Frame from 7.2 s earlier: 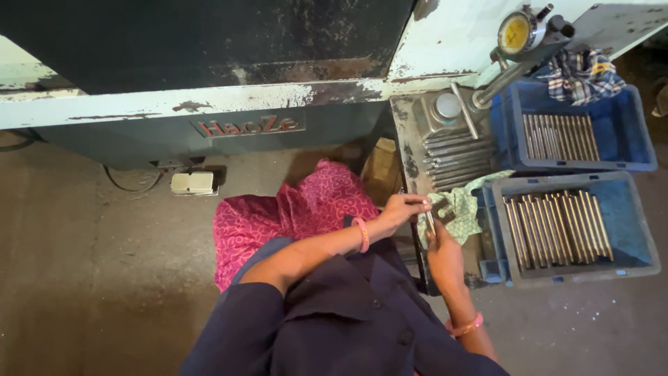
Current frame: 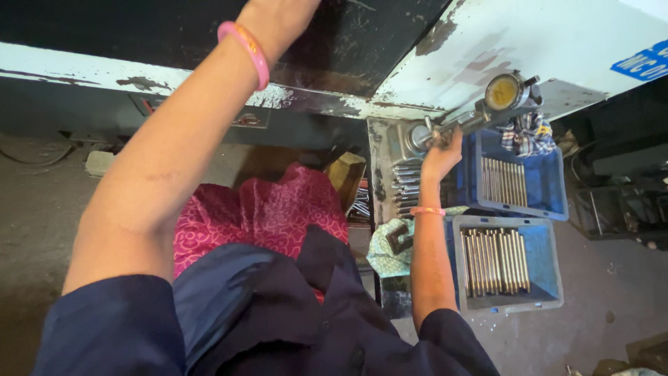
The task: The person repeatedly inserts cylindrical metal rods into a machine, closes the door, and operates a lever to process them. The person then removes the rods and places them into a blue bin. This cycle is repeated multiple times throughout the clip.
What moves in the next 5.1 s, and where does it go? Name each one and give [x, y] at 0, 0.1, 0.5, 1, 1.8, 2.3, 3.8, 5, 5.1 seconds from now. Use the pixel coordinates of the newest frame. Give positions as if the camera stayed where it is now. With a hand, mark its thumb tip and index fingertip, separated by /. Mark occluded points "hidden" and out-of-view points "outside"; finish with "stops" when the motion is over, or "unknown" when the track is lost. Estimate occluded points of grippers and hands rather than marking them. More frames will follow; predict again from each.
shiny machined metal rod: [435, 135] [434, 131] [434, 131] [434, 132] [442, 168] [392, 232] [432, 227] [385, 195] [382, 195]
dark U-shaped snap gauge: [400, 239] [400, 239] [400, 239] [400, 239] [400, 239] [400, 239] [424, 237] hidden hidden
right hand: [435, 134]/[452, 121] [435, 133]/[453, 121] [434, 132]/[450, 120] [429, 135]/[452, 125] [424, 176]/[427, 176] [385, 247]/[397, 239] [410, 243]/[416, 233] [386, 209]/[380, 196] [384, 209]/[378, 195]

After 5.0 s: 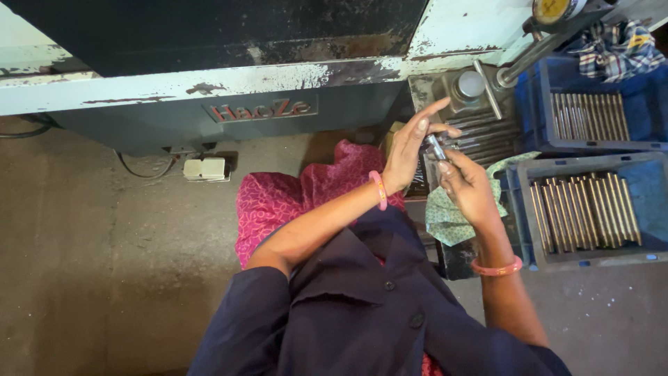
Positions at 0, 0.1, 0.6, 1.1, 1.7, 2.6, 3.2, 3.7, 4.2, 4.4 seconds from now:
shiny machined metal rod: [438, 151] [436, 151] [533, 137] [571, 97] [546, 118] hidden hidden hidden hidden hidden
dark U-shaped snap gauge: hidden hidden [435, 184] [450, 216] [455, 213] stops
left hand: [421, 119]/[445, 102] [418, 120]/[440, 105] [433, 162]/[442, 171] [440, 213]/[459, 206] [445, 208]/[458, 195] [401, 195]/[407, 177] [366, 185]/[370, 173] [406, 168]/[409, 159] [458, 148]/[457, 141] [454, 150]/[456, 138]
right hand: [441, 165]/[434, 153] [440, 165]/[432, 153] [533, 147]/[521, 139] [565, 100]/[566, 91] [552, 108]/[546, 99] [535, 90]/[529, 83] [527, 92]/[526, 80] [561, 121]/[563, 107] [478, 171]/[482, 160] [468, 174]/[474, 163]

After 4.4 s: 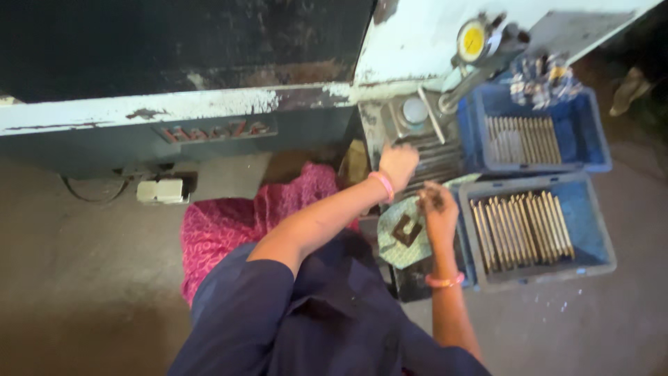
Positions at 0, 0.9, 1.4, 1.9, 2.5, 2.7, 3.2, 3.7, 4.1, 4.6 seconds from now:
dull steel rod: [426, 153] [406, 177] [372, 182] [357, 170] [353, 159] [352, 155] [349, 146] [382, 129] [371, 113] [366, 105]
black sliding machine door with grid window: [188, 47] [188, 47] [188, 47] [188, 47] [188, 47] [188, 47] [188, 47] [188, 47] outside outside
left hand: [409, 170]/[410, 160] [379, 190]/[373, 184] [337, 194]/[341, 189] [334, 172]/[345, 169] [329, 63]/[338, 59] outside outside outside outside outside
right hand: [422, 194]/[427, 184] [408, 175]/[403, 170] [384, 182]/[381, 172] [375, 171]/[368, 164] [362, 132]/[358, 127] [358, 129]/[354, 120] [359, 147]/[355, 141] [389, 129]/[383, 126] [379, 110]/[373, 106] [373, 104]/[364, 99]

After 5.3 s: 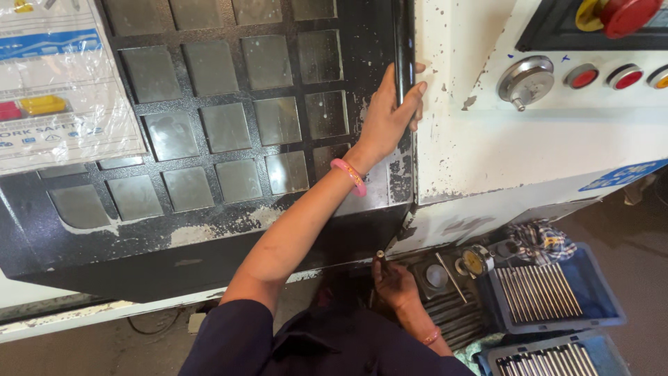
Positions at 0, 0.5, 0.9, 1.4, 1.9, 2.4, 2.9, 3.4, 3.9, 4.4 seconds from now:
dull steel rod: [383, 262] [385, 268] [386, 269] [385, 269] [384, 269] [386, 282] [388, 304] [417, 283] [455, 203] [421, 101]
black sliding machine door with grid window: [214, 146] [215, 149] [215, 146] [216, 145] [217, 147] [216, 149] [216, 157] [205, 175] [232, 173] [273, 157]
left hand: [424, 86]/[423, 71] [423, 87]/[419, 73] [421, 86]/[419, 74] [421, 83]/[418, 74] [421, 82]/[417, 74] [427, 84]/[422, 75] [430, 82]/[423, 70] [417, 81]/[400, 82] [393, 82]/[379, 75] [369, 91]/[356, 86]
right hand: [391, 260]/[383, 253] [394, 266]/[388, 258] [394, 267]/[388, 259] [392, 268]/[385, 261] [392, 268]/[385, 262] [394, 282]/[389, 275] [396, 304]/[390, 297] [431, 280]/[430, 275] [462, 200]/[458, 193] [421, 76]/[420, 87]

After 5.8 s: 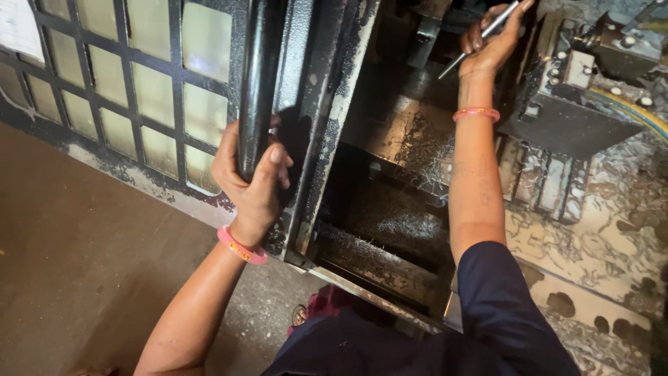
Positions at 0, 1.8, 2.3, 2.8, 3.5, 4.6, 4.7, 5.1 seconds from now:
dull steel rod: [479, 40] hidden hidden hidden [449, 89] [477, 68] [479, 67] [506, 69]
black sliding machine door with grid window: [167, 104] [204, 186] [188, 173] [161, 141] [163, 111] [205, 74] [209, 70] [203, 75]
left hand: [277, 142]/[269, 121] [305, 130]/[302, 129] [308, 134]/[291, 108] [300, 147]/[284, 117] [293, 151]/[283, 121] [291, 170]/[283, 145] [292, 173]/[283, 147] [309, 173]/[296, 142]

